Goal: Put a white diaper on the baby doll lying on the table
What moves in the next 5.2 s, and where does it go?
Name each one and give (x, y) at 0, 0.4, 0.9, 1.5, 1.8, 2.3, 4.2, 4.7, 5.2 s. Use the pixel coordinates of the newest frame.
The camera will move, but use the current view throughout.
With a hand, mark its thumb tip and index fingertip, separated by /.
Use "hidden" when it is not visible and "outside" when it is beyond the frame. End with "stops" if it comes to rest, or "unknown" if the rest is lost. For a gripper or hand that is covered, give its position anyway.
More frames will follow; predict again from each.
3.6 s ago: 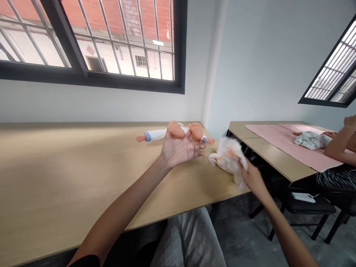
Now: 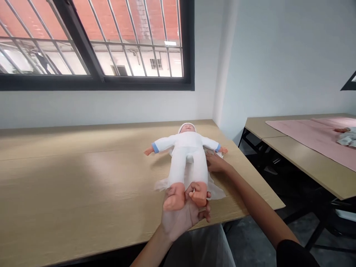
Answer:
white diaper: (190, 174) (191, 172) (190, 175) (190, 175) (190, 175) (190, 175) (184, 154) (189, 150) (189, 152)
left hand: (183, 184)/(198, 191) (187, 188)/(199, 191) (183, 201)/(199, 192) (176, 244)/(213, 243) (188, 158)/(183, 164) (164, 160)/(173, 152) (184, 163)/(178, 147) (182, 143)/(182, 143) (180, 145)/(182, 145)
right hand: (203, 168)/(198, 158) (203, 169)/(197, 158) (207, 157)/(204, 159) (207, 149)/(207, 150) (202, 151)/(205, 150) (201, 172)/(204, 147) (198, 145)/(204, 158) (200, 145)/(203, 152) (201, 142)/(203, 148)

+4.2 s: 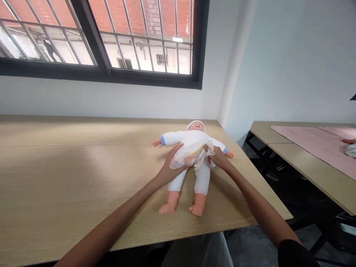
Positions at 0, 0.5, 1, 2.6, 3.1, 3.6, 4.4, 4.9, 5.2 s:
left hand: (190, 164)/(184, 147) (189, 143)/(189, 143) (187, 145)/(188, 145) (182, 146)/(180, 148) (180, 153)/(177, 154) (208, 156)/(210, 149) (214, 162)/(210, 159) (211, 158)/(210, 156) (210, 158)/(209, 156)
right hand: (205, 147)/(210, 160) (207, 147)/(209, 154) (208, 144)/(209, 150) (209, 143)/(206, 143) (208, 145)/(209, 151) (208, 146)/(210, 149) (215, 161)/(215, 164) (213, 161)/(214, 157) (211, 168)/(210, 160)

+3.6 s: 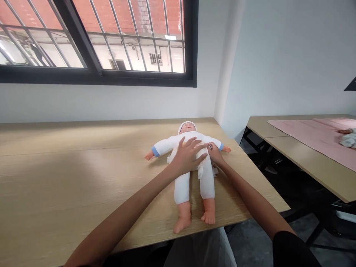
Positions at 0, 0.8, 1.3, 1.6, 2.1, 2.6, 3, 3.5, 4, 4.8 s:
white diaper: (195, 155) (185, 152) stops
left hand: (204, 154)/(206, 146) (210, 159)/(207, 157) (208, 156)/(206, 154) (207, 156)/(206, 154) (211, 157)/(210, 159) (211, 159)/(206, 162) (211, 159)/(211, 153) (215, 161)/(210, 158) (217, 162)/(211, 158) (215, 159)/(212, 153)
right hand: (205, 144)/(207, 147) (212, 159)/(213, 161) (210, 159)/(211, 154) (208, 166)/(208, 158) (210, 155)/(211, 157) (210, 162)/(210, 158) (214, 156)/(215, 154) (215, 153)/(217, 150) (215, 152)/(217, 148) (216, 150)/(218, 146)

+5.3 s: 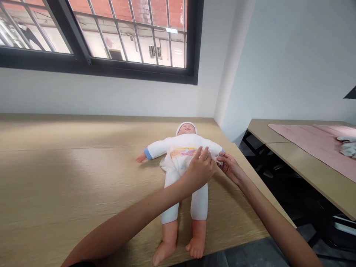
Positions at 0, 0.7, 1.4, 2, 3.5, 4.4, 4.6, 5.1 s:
left hand: (217, 171)/(212, 159) (209, 159)/(213, 156) (214, 173)/(209, 165) (218, 180)/(214, 171) (219, 183)/(212, 176) (219, 184)/(213, 176) (217, 177)/(211, 166) (212, 172)/(203, 161)
right hand: (217, 158)/(220, 154) (218, 158)/(221, 153) (207, 151)/(207, 146) (203, 153)/(200, 146) (201, 155)/(199, 155) (196, 155)/(197, 150) (196, 152)/(196, 147) (199, 153)/(198, 148)

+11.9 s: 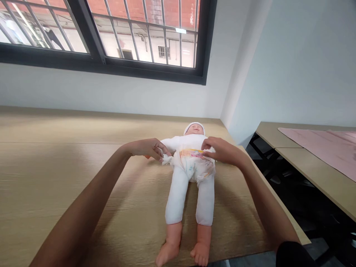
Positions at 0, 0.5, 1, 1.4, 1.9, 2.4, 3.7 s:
left hand: (161, 161)/(170, 158) (167, 157)/(167, 158) (166, 159)/(167, 158) (172, 148)/(166, 149) (176, 152)/(172, 151) (174, 149)/(172, 150) (179, 153)/(176, 150)
right hand: (201, 155)/(201, 153) (172, 174)/(168, 162) (176, 163)/(179, 156) (180, 167)/(178, 157) (177, 167)/(176, 161) (178, 167)/(178, 157) (181, 153)/(182, 155)

